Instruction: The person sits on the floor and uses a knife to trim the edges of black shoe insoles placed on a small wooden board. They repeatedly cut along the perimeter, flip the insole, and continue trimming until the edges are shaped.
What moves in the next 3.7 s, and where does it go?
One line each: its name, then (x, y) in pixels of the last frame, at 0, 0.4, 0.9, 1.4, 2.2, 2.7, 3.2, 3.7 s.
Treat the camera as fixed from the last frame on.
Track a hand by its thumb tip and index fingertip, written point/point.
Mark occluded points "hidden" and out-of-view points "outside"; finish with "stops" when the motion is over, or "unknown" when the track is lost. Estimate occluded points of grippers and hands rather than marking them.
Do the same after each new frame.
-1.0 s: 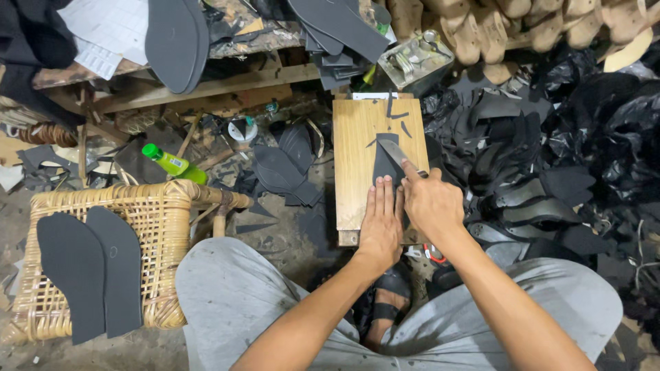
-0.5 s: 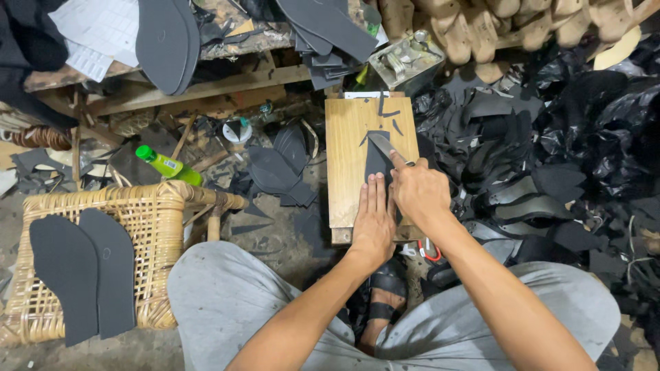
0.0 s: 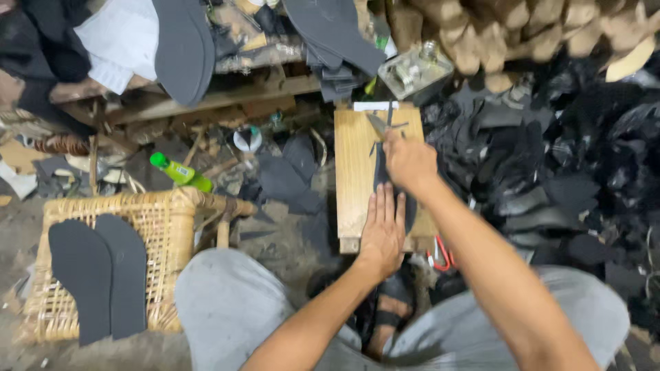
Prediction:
black shoe insole: (392, 181) (391, 187) (400, 199) (397, 203) (404, 200) (389, 193) (385, 183) (386, 189)
knife with dark handle: (393, 142) (408, 166) (419, 161) (418, 163) (415, 159) (421, 163) (421, 166) (409, 196)
left hand: (397, 245)/(398, 192) (389, 192)/(365, 161) (391, 171)/(382, 158) (356, 142)/(360, 160) (406, 175)/(405, 158) (385, 163)/(386, 164) (398, 213)/(383, 188) (398, 220)/(387, 190)
right hand: (389, 145)/(393, 139) (400, 188)/(423, 152) (400, 185)/(425, 155) (396, 187)/(423, 152) (413, 176)/(398, 169) (402, 177)/(406, 158) (420, 173)/(420, 157) (402, 209)/(402, 187)

